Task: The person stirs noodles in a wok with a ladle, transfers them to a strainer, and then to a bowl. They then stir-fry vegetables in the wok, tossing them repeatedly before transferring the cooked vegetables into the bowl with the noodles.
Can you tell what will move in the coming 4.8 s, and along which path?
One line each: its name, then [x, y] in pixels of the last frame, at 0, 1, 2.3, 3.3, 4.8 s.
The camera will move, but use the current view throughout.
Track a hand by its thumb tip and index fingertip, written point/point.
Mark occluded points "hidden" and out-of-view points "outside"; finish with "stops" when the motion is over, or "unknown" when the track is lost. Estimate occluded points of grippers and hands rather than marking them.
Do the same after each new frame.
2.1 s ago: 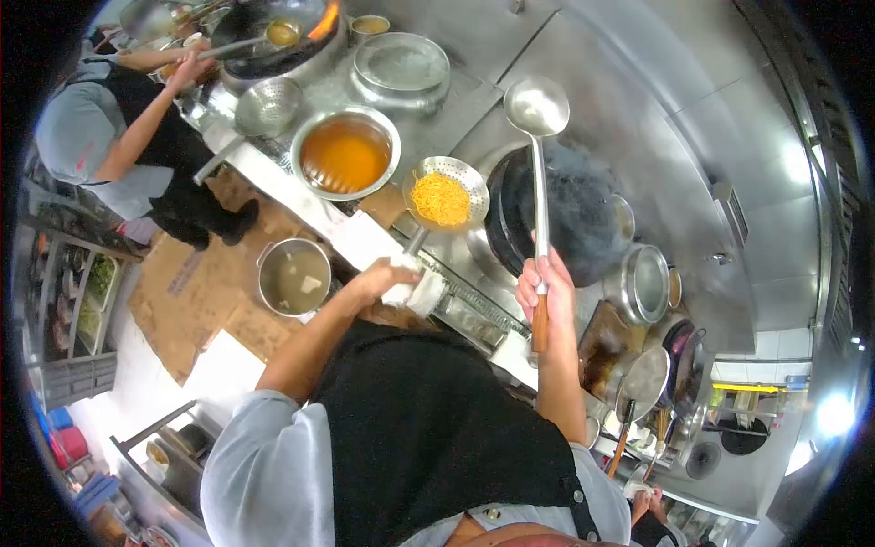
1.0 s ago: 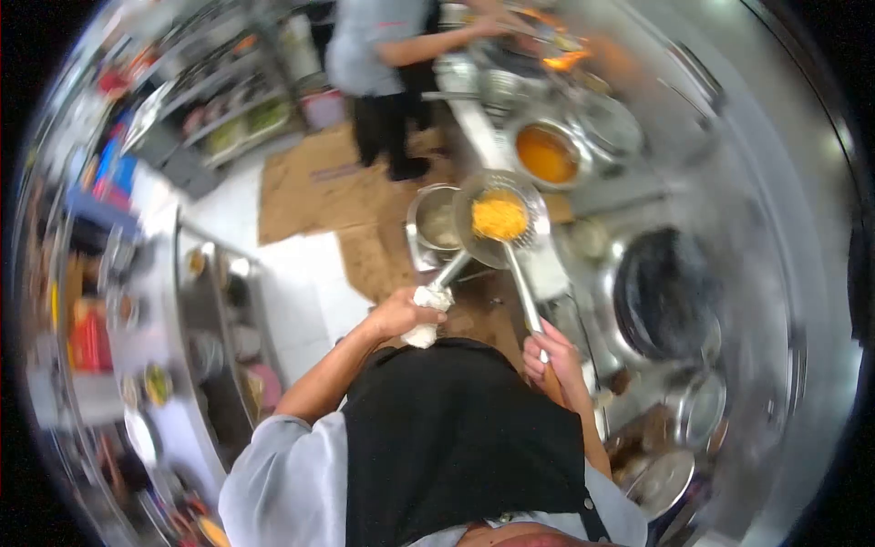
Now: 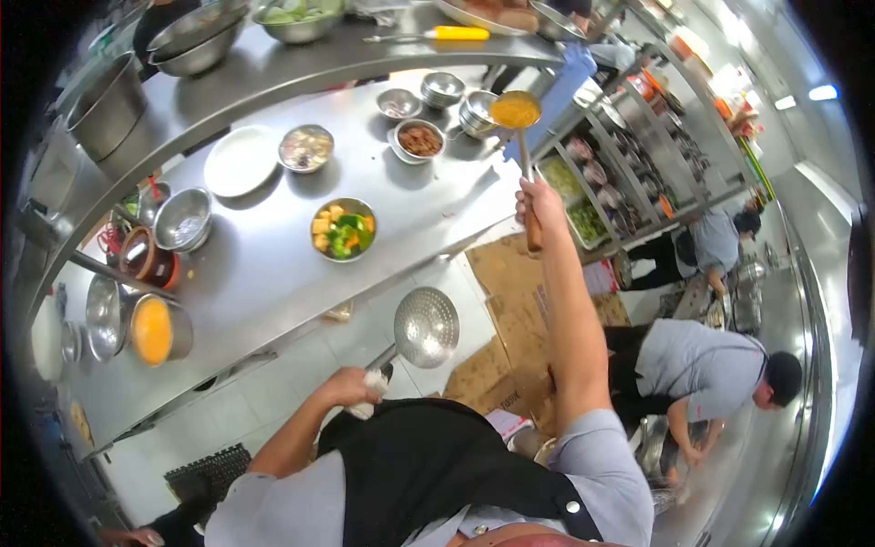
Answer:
long steel ladle with wooden handle: [525, 164] outside [609, 539] outside outside
perforated steel strainer: [424, 330] [558, 490] outside stops
white cloth: [368, 392] [528, 485] [567, 523] outside hidden
left hand: [379, 401]/[372, 393] [528, 493]/[529, 489] [564, 530]/[567, 523] outside [489, 497]/[495, 495]
right hand: [525, 184]/[529, 190] outside outside/[600, 545] outside outside

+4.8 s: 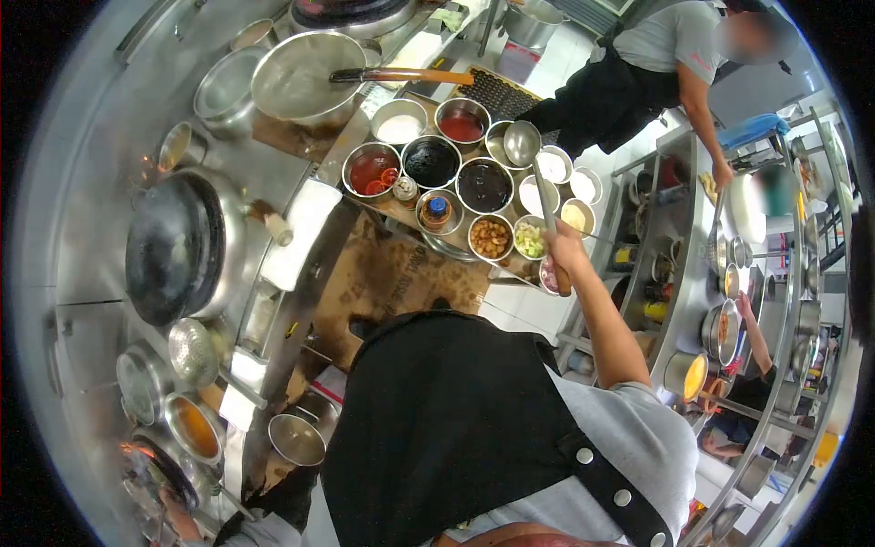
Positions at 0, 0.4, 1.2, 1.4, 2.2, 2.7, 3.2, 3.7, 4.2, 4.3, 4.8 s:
long steel ladle with wooden handle: [544, 202] [544, 195] [460, 220] [288, 250] [165, 234] [186, 220] [257, 251] [436, 210] [451, 154] [449, 148] [440, 145]
white cloth: hidden [335, 378] [330, 382] [306, 380] [209, 367] [198, 314] [236, 356] [296, 393] [348, 257] [351, 224] [363, 124]
black wok: [172, 249] [172, 249] [172, 249] [172, 249] [172, 249] [173, 253] [193, 290] [213, 307] stops
left hand: [347, 401]/[340, 402] [343, 380]/[336, 379] [342, 384]/[333, 382] [341, 408]/[333, 407] [195, 367]/[201, 357] [192, 306]/[195, 305] [223, 350]/[226, 347] [287, 388]/[293, 382] [360, 250]/[355, 247] [360, 214]/[349, 211] [370, 133]/[360, 132]
right hand: [545, 232]/[543, 231] [546, 215]/[548, 220] [494, 256]/[478, 254] [332, 265]/[313, 271] [182, 250]/[177, 244] [228, 249]/[219, 228] [302, 292]/[297, 275] [452, 266]/[454, 240] [471, 189]/[473, 157] [470, 183]/[470, 152] [464, 180]/[464, 151]

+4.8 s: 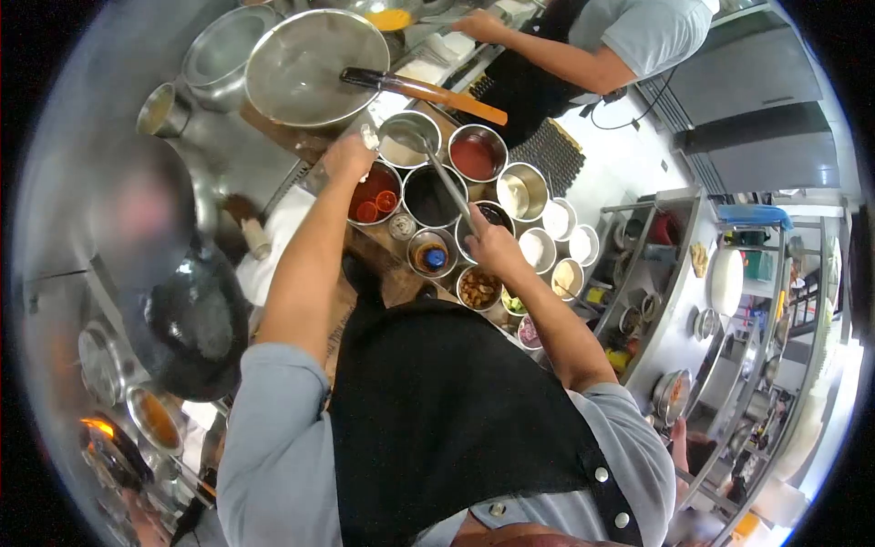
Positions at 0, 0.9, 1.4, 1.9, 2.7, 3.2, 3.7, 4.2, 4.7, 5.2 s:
long steel ladle with wooden handle: [453, 191] [444, 187] [442, 190] [471, 208] [254, 384] [224, 364] [228, 379] [228, 387] [217, 335] [255, 289]
white cloth: [368, 139] [371, 141] [357, 147] [355, 314] [371, 458] [440, 503] [526, 506] [417, 526] [247, 511] [115, 389]
small steel bowl: hidden hidden hidden hidden hidden [534, 532] [534, 532] [489, 537] [235, 478] [126, 382]
mixed chopped vegetables: hidden hidden hidden hidden hidden [534, 532] [534, 532] [491, 530] [237, 453] [201, 322]
left hand: [374, 153]/[362, 147] [377, 152]/[365, 147] [366, 159]/[351, 153] [350, 412]/[338, 410] [380, 454]/[374, 456] [438, 499]/[440, 499] [527, 516]/[528, 508] [500, 529]/[498, 526] [254, 501]/[243, 498] [128, 401]/[116, 400]
right hand: [471, 239]/[477, 204] [458, 230]/[464, 202] [458, 227]/[456, 212] [479, 234]/[477, 234] [281, 388]/[275, 378] [250, 372]/[240, 355] [245, 373]/[255, 379] [243, 383]/[256, 381] [272, 359]/[244, 330] [323, 308]/[290, 282]

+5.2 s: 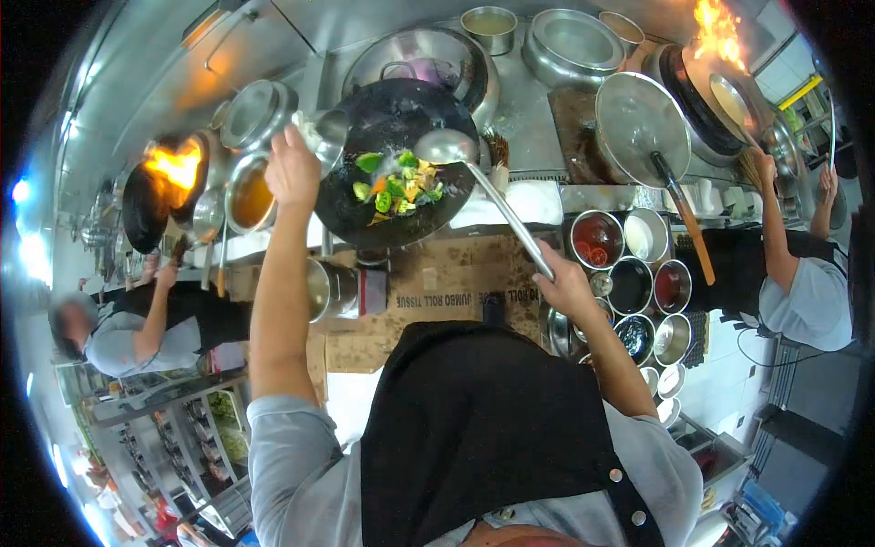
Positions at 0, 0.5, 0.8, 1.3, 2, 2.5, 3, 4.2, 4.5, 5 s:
long steel ladle with wooden handle: [507, 215] [439, 243] [391, 267] [364, 264] [449, 173] [458, 133] [445, 146] [415, 128] [444, 128] [623, 339]
white cloth: [305, 131] [266, 353] [361, 532] [374, 524] [366, 264] [362, 167] [378, 137] [337, 155] [344, 146] [405, 242]
black wok: [395, 163] [395, 163] [395, 163] [395, 163] [392, 163] [392, 96] [408, 76] [397, 94] [406, 82] [406, 82]
small steel bowl: [328, 139] [287, 323] [352, 508] outside hidden hidden hidden hidden hidden hidden
mixed chopped vegetables: [399, 185] [399, 185] [399, 185] [399, 185] [393, 153] [392, 123] [401, 78] [407, 71] [405, 90] [405, 90]
left hand: [302, 150]/[295, 138] [285, 352]/[276, 348] [364, 523]/[364, 522] [362, 523]/[367, 519] [357, 250]/[368, 254] [362, 153]/[364, 155] [379, 126]/[383, 129] [342, 146]/[345, 147] [336, 130]/[349, 137] [407, 259]/[411, 245]
right hand: [536, 277]/[537, 238] [457, 297]/[457, 271] [393, 292]/[394, 286] [366, 280]/[373, 284] [463, 218]/[468, 184] [472, 187]/[480, 157] [452, 198]/[465, 169] [421, 184]/[432, 151] [444, 189]/[460, 164] [582, 379]/[608, 368]

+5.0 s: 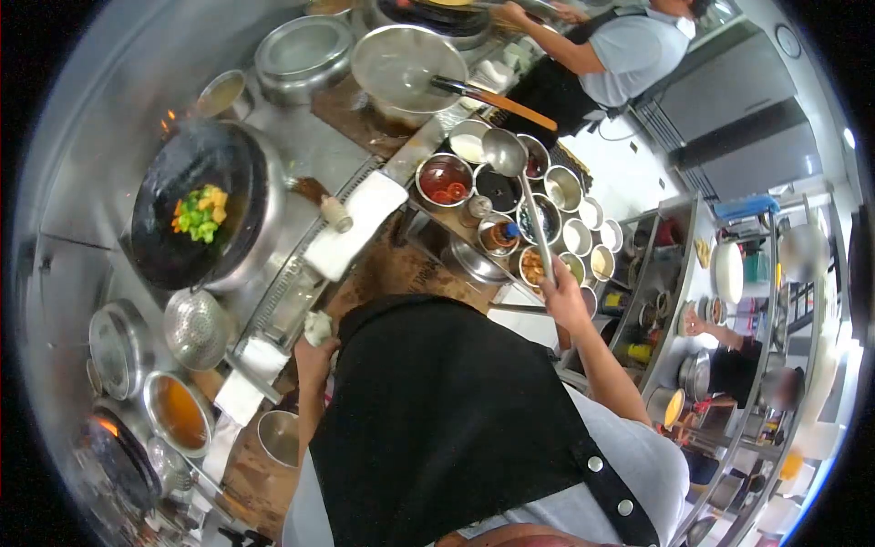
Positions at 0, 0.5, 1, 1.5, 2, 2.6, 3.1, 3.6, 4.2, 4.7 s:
long steel ladle with wooden handle: [536, 226] [530, 187] [528, 178] [537, 176] [464, 190] [269, 217] [240, 242] [232, 214] [215, 196] [236, 205]
white cloth: [319, 328] [354, 378] [377, 407] [364, 397] [337, 367] [200, 301] [235, 355] [229, 339] [263, 372] [223, 341]
black wok: [194, 205] [194, 205] [194, 205] [194, 205] [194, 205] [193, 212] [199, 251] [189, 242] [174, 216] [174, 216]
mixed chopped vegetables: [200, 213] [200, 213] [200, 213] [200, 213] [200, 213] [200, 213] [178, 199] [168, 189] [181, 208] [199, 231]
left hand: [334, 338]/[325, 326] [367, 394]/[355, 391] [383, 401]/[373, 403] [381, 397]/[370, 401] [352, 368]/[340, 370] [177, 292]/[198, 287] [226, 336]/[229, 333] [221, 321]/[220, 317] [259, 359]/[263, 355] [206, 333]/[222, 327]
right hand: [539, 279]/[546, 254] [540, 212]/[538, 193] [541, 198]/[535, 191] [550, 192]/[539, 189] [502, 207]/[484, 206] [308, 248]/[294, 215] [284, 265]/[255, 235] [283, 236]/[258, 210] [256, 212]/[230, 192] [283, 227]/[261, 197]

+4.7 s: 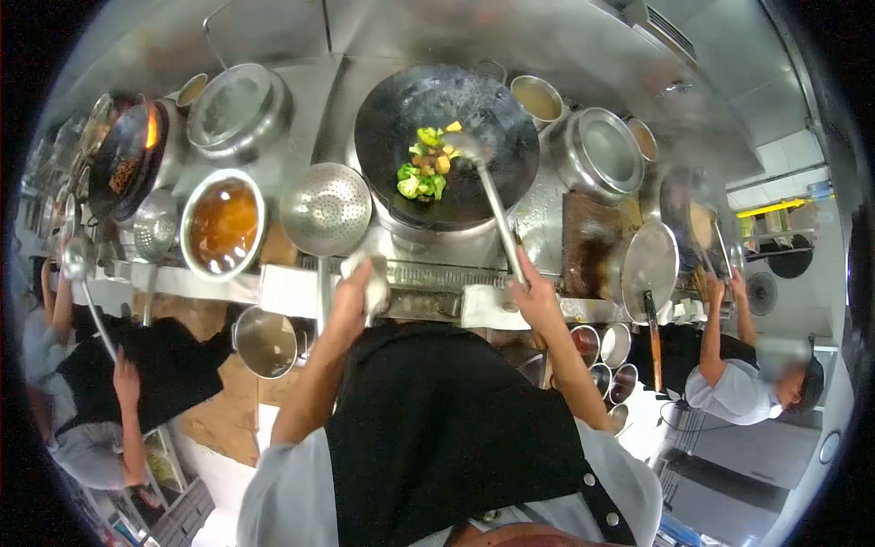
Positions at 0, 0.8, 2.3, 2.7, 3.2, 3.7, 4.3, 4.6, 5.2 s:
long steel ladle with wooden handle: [502, 223] [486, 278] [541, 251] [563, 326] [447, 448] [421, 480] [394, 461] [382, 460] [387, 492]
white cloth: [369, 280] [376, 293] [412, 247] [421, 383] [388, 479] [392, 513] [406, 498] [414, 499] [444, 505]
black wok: [446, 148] [430, 199] [459, 182] [469, 307] [401, 431] [372, 489] [369, 492] [371, 511] outside
mixed chopped vegetables: [427, 165] [447, 141] [431, 167] [429, 227] [362, 359] [339, 395] [306, 408] [306, 435] [343, 505]
left hand: [366, 258]/[379, 268] [389, 278]/[390, 277] [415, 242]/[417, 241] [424, 369]/[420, 369] [390, 472]/[390, 468] [395, 510]/[394, 507] [404, 496]/[404, 491] [409, 498]/[409, 494] [439, 508]/[436, 502]
right hand: [511, 285]/[523, 247] [499, 332]/[508, 290] [531, 323]/[538, 296] [567, 364]/[570, 322] [475, 455]/[462, 448] [453, 481]/[452, 481] [428, 449]/[423, 449] [405, 444]/[401, 446] [391, 470]/[394, 466]

